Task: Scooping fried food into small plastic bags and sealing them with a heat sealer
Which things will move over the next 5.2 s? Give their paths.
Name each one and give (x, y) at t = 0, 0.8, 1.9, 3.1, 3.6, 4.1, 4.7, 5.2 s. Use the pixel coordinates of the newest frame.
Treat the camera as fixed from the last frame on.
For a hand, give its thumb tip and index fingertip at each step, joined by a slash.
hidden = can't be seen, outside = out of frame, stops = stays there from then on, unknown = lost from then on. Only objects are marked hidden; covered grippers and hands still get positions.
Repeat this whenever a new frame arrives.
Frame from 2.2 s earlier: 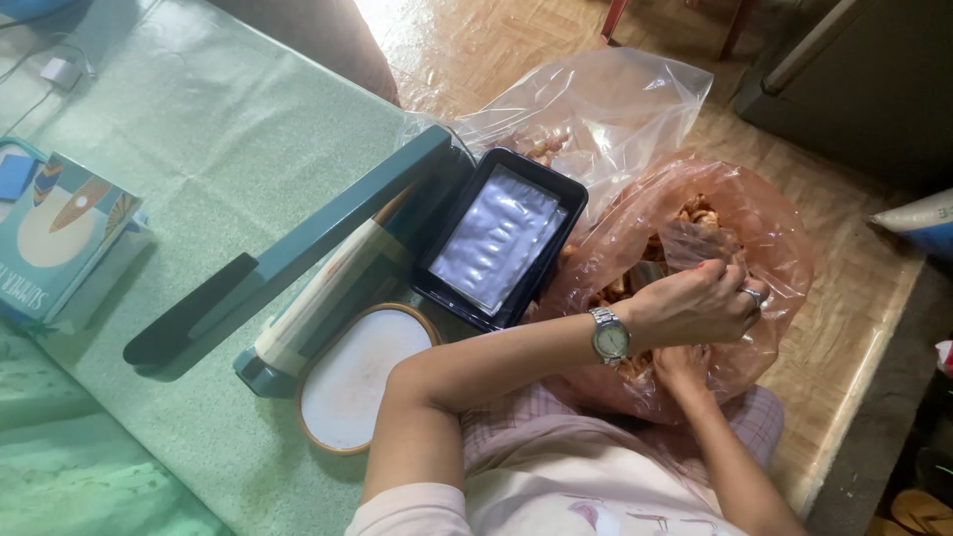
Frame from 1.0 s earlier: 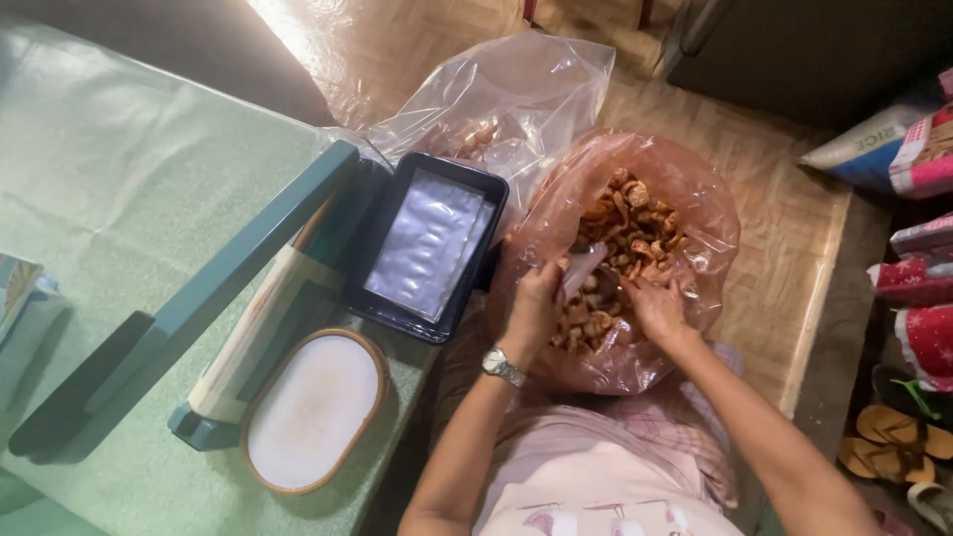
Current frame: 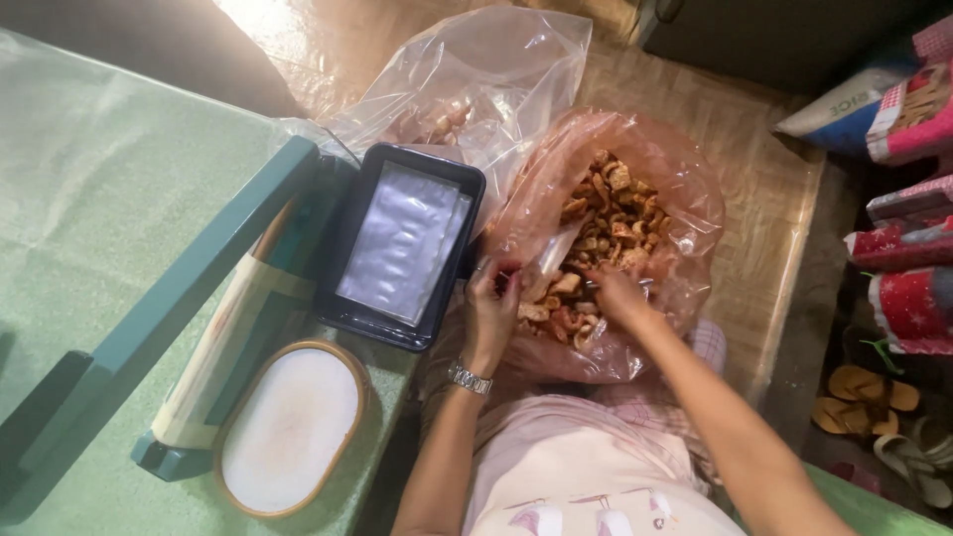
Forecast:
metal scoop: (590, 290) (586, 292) (677, 304) (655, 298) (670, 288) (620, 245) (601, 283) (601, 283)
small clear plastic bag: (548, 259) (532, 277) (597, 272) (611, 283) (613, 281) (574, 269) (589, 278) (603, 298)
left hand: (517, 270)/(519, 266) (509, 268)/(512, 260) (598, 275)/(599, 276) (606, 267)/(609, 268) (608, 271)/(601, 267) (571, 270)/(570, 260) (587, 269)/(576, 237) (608, 364)/(621, 321)
right hand: (603, 297)/(585, 280) (618, 307)/(611, 289) (700, 325)/(700, 300) (724, 293)/(707, 294) (741, 292)/(730, 295) (651, 277)/(651, 268) (603, 292)/(605, 286) (629, 276)/(625, 274)

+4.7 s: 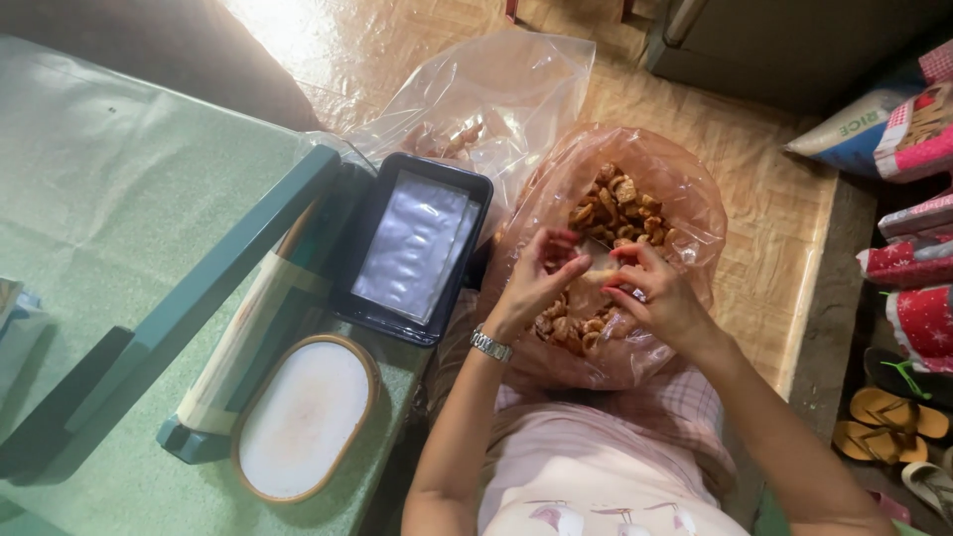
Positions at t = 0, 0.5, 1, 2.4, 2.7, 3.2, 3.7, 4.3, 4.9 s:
small clear plastic bag: (590, 280) (602, 296) (610, 275) (595, 287) (613, 289) (613, 288) (583, 309) (541, 275) (540, 284)
left hand: (587, 270)/(577, 241) (608, 362)/(621, 321) (565, 301)/(580, 250) (557, 287)/(568, 251) (597, 324)/(599, 256) (599, 314)/(584, 252) (594, 344)/(591, 292) (555, 304)/(544, 275) (551, 308)/(547, 270)
right hand: (603, 294)/(606, 289) (624, 272)/(620, 271) (639, 285)/(634, 258) (613, 296)/(608, 289) (623, 280)/(624, 269) (646, 291)/(622, 270) (621, 303)/(621, 302) (598, 324)/(597, 318) (561, 304)/(561, 298)

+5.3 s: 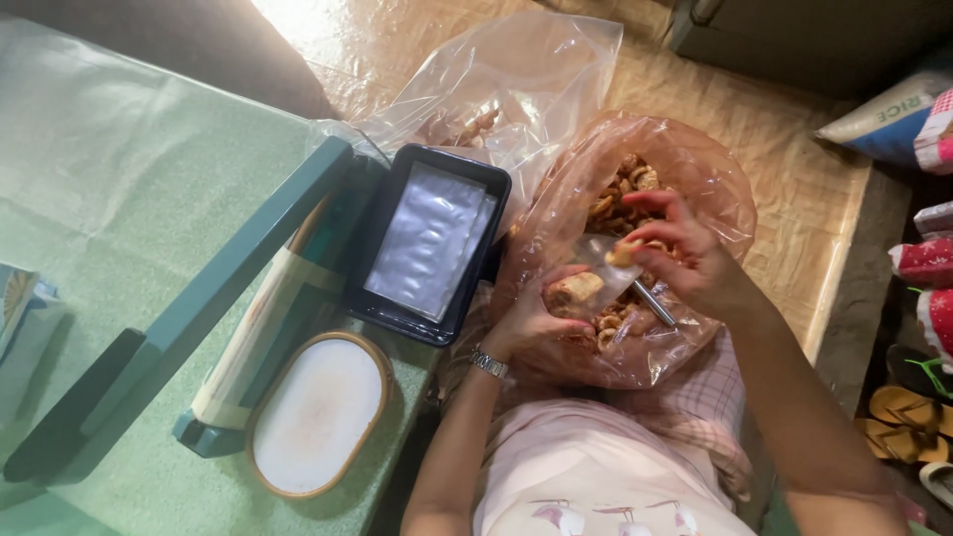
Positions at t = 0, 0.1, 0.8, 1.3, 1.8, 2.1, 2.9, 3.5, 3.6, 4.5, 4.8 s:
small clear plastic bag: (581, 289) (583, 287) (550, 296) (304, 389) (238, 396) (226, 432) (227, 457) (199, 469) (200, 469) (289, 386) (299, 371)
left hand: (594, 335)/(588, 263) (598, 337)/(593, 267) (520, 325)/(536, 248) (329, 466)/(247, 372) (241, 442)/(243, 378) (239, 449)/(207, 400) (216, 441)/(215, 423) (198, 451)/(208, 440) (203, 446)/(216, 439) (236, 352)/(237, 377) (232, 349)/(217, 370)
right hand: (634, 258)/(626, 252) (613, 274)/(616, 285) (545, 340)/(540, 222) (328, 411)/(295, 314) (309, 346)/(278, 340) (281, 371)/(253, 368) (289, 412)/(261, 386) (257, 408)/(234, 403) (255, 412)/(234, 408) (297, 304)/(270, 310) (320, 287)/(300, 283)

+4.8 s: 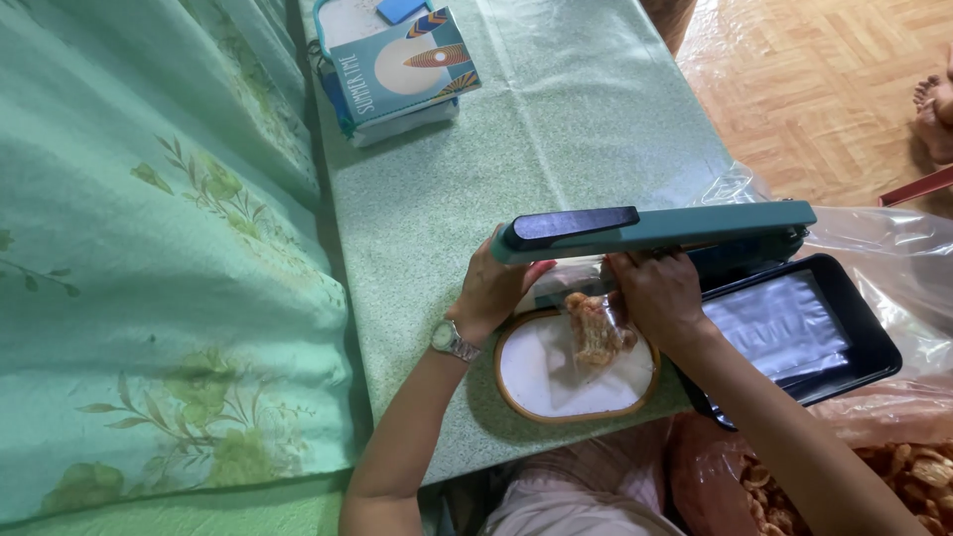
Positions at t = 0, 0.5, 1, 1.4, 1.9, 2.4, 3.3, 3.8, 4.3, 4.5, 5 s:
small clear plastic bag: (594, 323) (596, 325) (597, 325) (596, 330) (596, 330) (590, 326) (585, 327) (672, 366) (795, 435) (805, 440) (783, 402)
teal heat sealer: (654, 232) (654, 232) (647, 247) (648, 250) (654, 255) (666, 256) (662, 251) (655, 232) stops
left hand: (554, 258)/(527, 259) (546, 263)/(555, 246) (526, 219)/(531, 207) (515, 166)/(495, 137) (573, 197)/(509, 138) (585, 207)/(535, 147) (602, 205)/(558, 195) (649, 371)/(604, 287) (852, 482)/(833, 422) (866, 490)/(848, 424) (809, 413)/(781, 327)
right hand: (622, 274)/(613, 258) (614, 289)/(612, 274) (502, 197)/(519, 159) (506, 216)/(514, 186) (558, 208)/(546, 190) (608, 319)/(595, 280) (598, 339)/(594, 294) (686, 424)/(720, 381) (813, 506)/(889, 480) (828, 507)/(906, 492) (845, 441)/(891, 399)

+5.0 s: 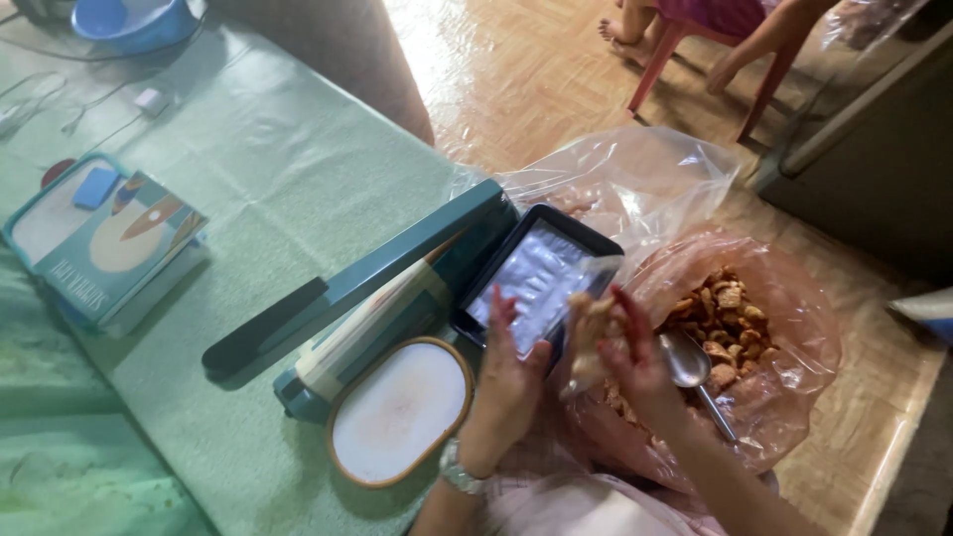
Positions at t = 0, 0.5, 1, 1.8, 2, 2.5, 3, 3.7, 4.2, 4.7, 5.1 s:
metal scoop: (685, 362) (685, 362) (685, 362) (685, 362) (685, 362) (676, 357) (679, 352) (644, 386) (654, 387) (690, 380) (728, 381)
small clear plastic bag: (590, 325) (593, 211) stops
small clear plastic bag: hidden (541, 282) (541, 282) (537, 286) (544, 285) (542, 278) (619, 350) (624, 356) (622, 343) (633, 339) (661, 350)
left hand: (545, 346)/(504, 289) (512, 337)/(519, 308) (501, 315)/(504, 324) (513, 308)/(501, 307) (510, 310)/(500, 303) (540, 306)/(527, 300) (640, 381)/(628, 367) (616, 371)/(617, 364) (618, 361)/(620, 357) (633, 354)/(638, 351) (659, 349)/(666, 350)
right hand: (605, 340)/(617, 288) (629, 239)/(671, 200) (535, 355)/(545, 330) (534, 334)/(544, 305) (593, 307)/(596, 279) (691, 400)/(706, 393) (717, 374)/(714, 367) (674, 405)/(666, 391) (692, 408)/(686, 389) (715, 416)/(713, 393) (776, 419)/(766, 392)

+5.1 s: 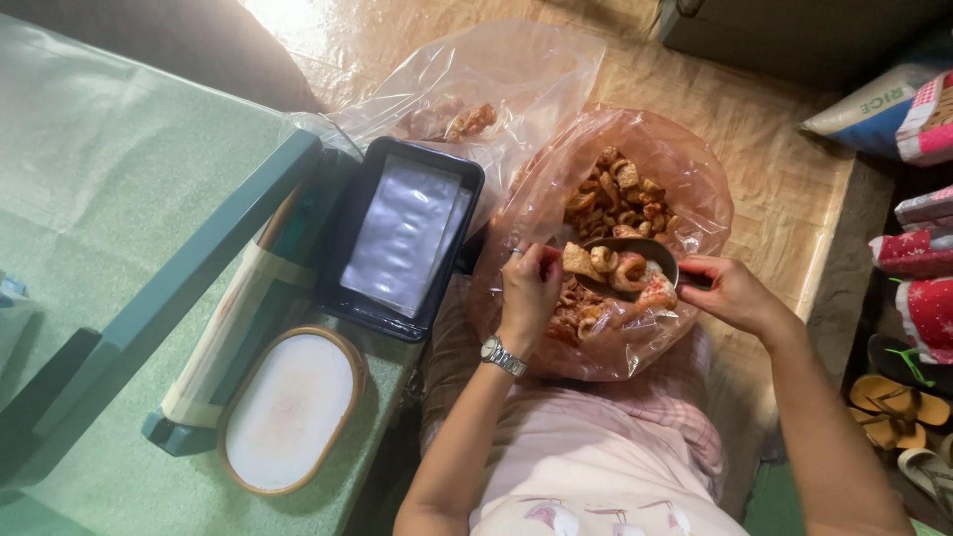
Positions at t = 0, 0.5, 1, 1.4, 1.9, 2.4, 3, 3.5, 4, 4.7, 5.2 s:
metal scoop: (631, 268) (618, 263) (617, 266) (612, 266) (637, 258) (587, 280) (583, 296) stops
small clear plastic bag: (554, 261) (576, 262) (591, 272) (592, 274) (559, 275) (564, 277) (561, 301) (589, 283) (593, 267) (567, 259) (555, 258)
left hand: (550, 260)/(556, 260) (571, 261)/(575, 259) (570, 275)/(571, 265) (572, 278)/(570, 265) (541, 262)/(544, 262) (555, 270)/(554, 260) (554, 311)/(592, 260) (576, 353)/(585, 287) (569, 317)/(548, 247) (544, 269)/(519, 232) (496, 270)/(487, 236)
right hand: (678, 293)/(668, 267) (667, 283)/(667, 261) (669, 264)/(668, 272) (655, 263)/(653, 273) (709, 276)/(692, 261) (620, 298)/(619, 269) (588, 270)/(601, 281) (634, 266)/(610, 262) (663, 274)/(657, 262) (614, 257)/(611, 259) (601, 269)/(620, 255)

